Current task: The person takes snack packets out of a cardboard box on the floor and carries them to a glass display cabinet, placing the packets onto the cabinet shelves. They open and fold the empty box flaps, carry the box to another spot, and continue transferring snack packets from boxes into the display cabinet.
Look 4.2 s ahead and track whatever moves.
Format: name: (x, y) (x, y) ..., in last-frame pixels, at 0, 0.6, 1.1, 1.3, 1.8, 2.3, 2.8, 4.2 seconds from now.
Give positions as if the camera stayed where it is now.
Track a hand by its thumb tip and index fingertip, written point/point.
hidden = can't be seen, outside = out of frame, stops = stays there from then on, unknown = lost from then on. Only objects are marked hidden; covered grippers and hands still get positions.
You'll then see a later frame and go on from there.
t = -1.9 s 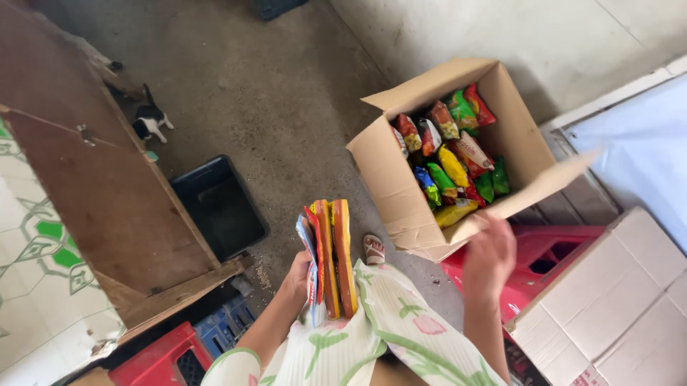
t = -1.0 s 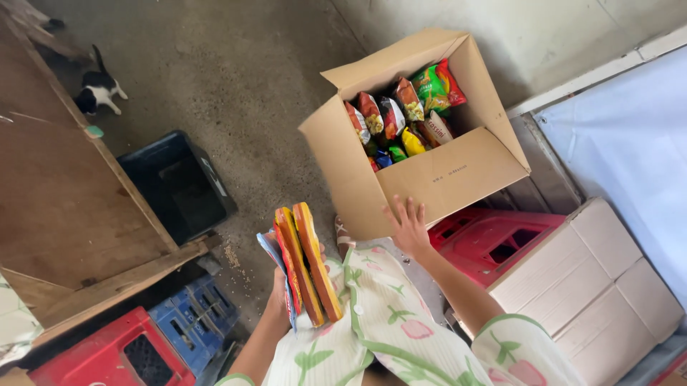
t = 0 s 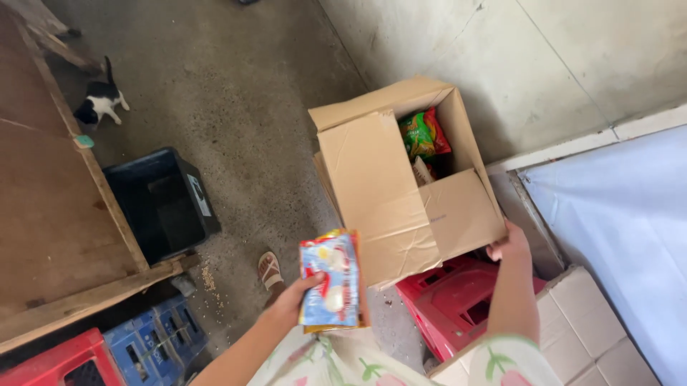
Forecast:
bunch of blue, red and yellow sachets: (331, 282) (344, 254) (366, 273) (290, 259) outside outside hidden hidden
cardboard snack box with round sticker: (408, 180) (408, 189) (410, 188) (430, 194) (446, 198) (420, 195) (413, 191) (423, 176)
left hand: (318, 274)/(330, 273) (341, 250)/(339, 243) (360, 267)/(362, 263) (286, 255)/(291, 252) outside outside (349, 148)/(323, 139) (419, 210)/(431, 198)
right hand: (506, 218)/(498, 223) (493, 252)/(505, 243) (446, 277)/(441, 272) (446, 276)/(449, 275) (470, 274)/(476, 274) (467, 238)/(486, 226) (410, 198)/(405, 182) (435, 189)/(435, 168)

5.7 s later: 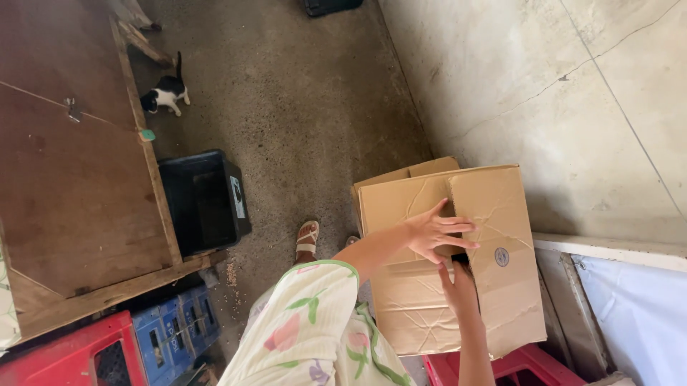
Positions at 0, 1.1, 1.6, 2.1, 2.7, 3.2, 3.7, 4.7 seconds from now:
cardboard snack box with round sticker: (451, 261) (466, 249) (475, 248) (475, 244) (475, 252) (468, 234) (459, 238) (455, 230)
left hand: (440, 267)/(477, 249) (451, 252)/(486, 235) (456, 250)/(493, 236) (459, 249)/(497, 235) (460, 242)/(497, 228) (469, 234)/(494, 219) (394, 252)/(412, 245) (424, 240)/(473, 216)
right hand: (440, 265)/(450, 257) (475, 313)/(483, 332) (487, 379)/outside (476, 362)/(483, 368) outside (440, 346)/(444, 324) (414, 272)/(425, 251) (431, 242)/(452, 228)

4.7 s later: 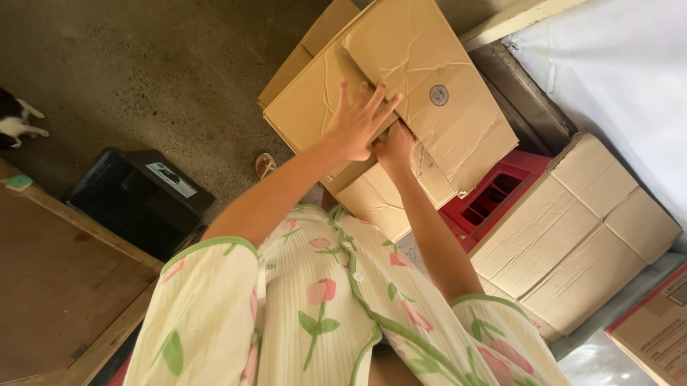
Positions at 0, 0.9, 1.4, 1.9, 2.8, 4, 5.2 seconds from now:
cardboard snack box with round sticker: (392, 118) (410, 131) (411, 139) (416, 161) (404, 147) (397, 163) (409, 193)
left hand: (362, 151)/(399, 95) (381, 71)/(405, 76) (386, 54)/(414, 70) (414, 108)/(417, 114) (377, 173)/(387, 125) (299, 187)/(283, 177) (312, 227)/(326, 236)
right hand: (376, 144)/(390, 116) (379, 205)/(393, 205) (367, 256)/(372, 255) (356, 289)/(355, 295) (410, 181)/(411, 162) (472, 185)/(468, 184) (490, 193)/(492, 200)

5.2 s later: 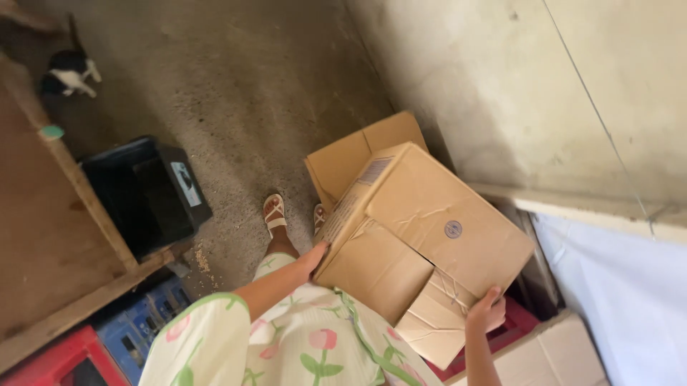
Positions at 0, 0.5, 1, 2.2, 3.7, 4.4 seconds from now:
cardboard snack box with round sticker: (424, 252) (398, 235) (367, 216) hidden hidden hidden
left hand: (326, 239)/(331, 253) (342, 204)/(349, 209) (176, 192)/(182, 191) (116, 59)/(125, 70) outside outside

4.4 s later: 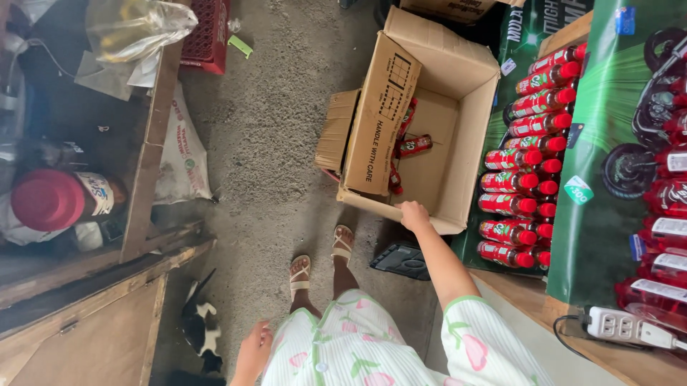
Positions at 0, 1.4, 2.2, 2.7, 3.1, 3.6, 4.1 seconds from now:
cardboard box marked Handle With Care: (419, 129) (381, 237) (339, 255) (339, 242) (373, 215) (370, 221) (369, 215)
bunch of small red drink bottles: (406, 146) hidden (348, 228) (338, 229) (363, 199) stops
left hand: (269, 333)/(269, 320) (251, 327)/(252, 316) (255, 322)/(256, 311) (249, 321)/(250, 311) (278, 294)/(278, 288) (275, 288)/(275, 279) (275, 281)/(274, 272)
right hand: (406, 217)/(393, 203) (418, 268)/(414, 244) (384, 276)/(403, 260) (345, 262)/(373, 265) (343, 290)/(368, 294) (342, 277)/(365, 283) (338, 274)/(360, 279)

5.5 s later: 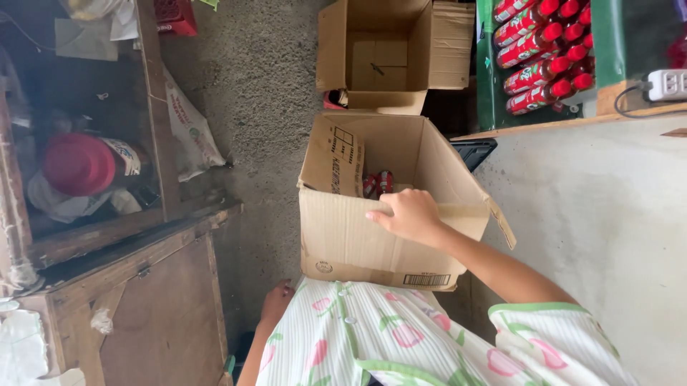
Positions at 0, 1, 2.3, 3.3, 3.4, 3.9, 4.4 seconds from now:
cardboard box marked Handle With Care: (389, 198) (383, 179) (347, 70) (383, 186) (384, 191) (405, 217) outside
bunch of small red drink bottles: (378, 184) hidden hidden (374, 60) (374, 60) (374, 60) hidden
left hand: (289, 289)/(289, 280) (290, 292)/(285, 284) (322, 146)/(281, 129) (315, 267)/(278, 246) (314, 278)/(284, 257) (271, 293)/(269, 280) outside
right hand: (368, 217)/(390, 216) (361, 168)/(396, 167) (351, 11)/(347, 7) (380, 128)/(378, 122) (385, 170)/(389, 163) (383, 361)/(399, 359) outside

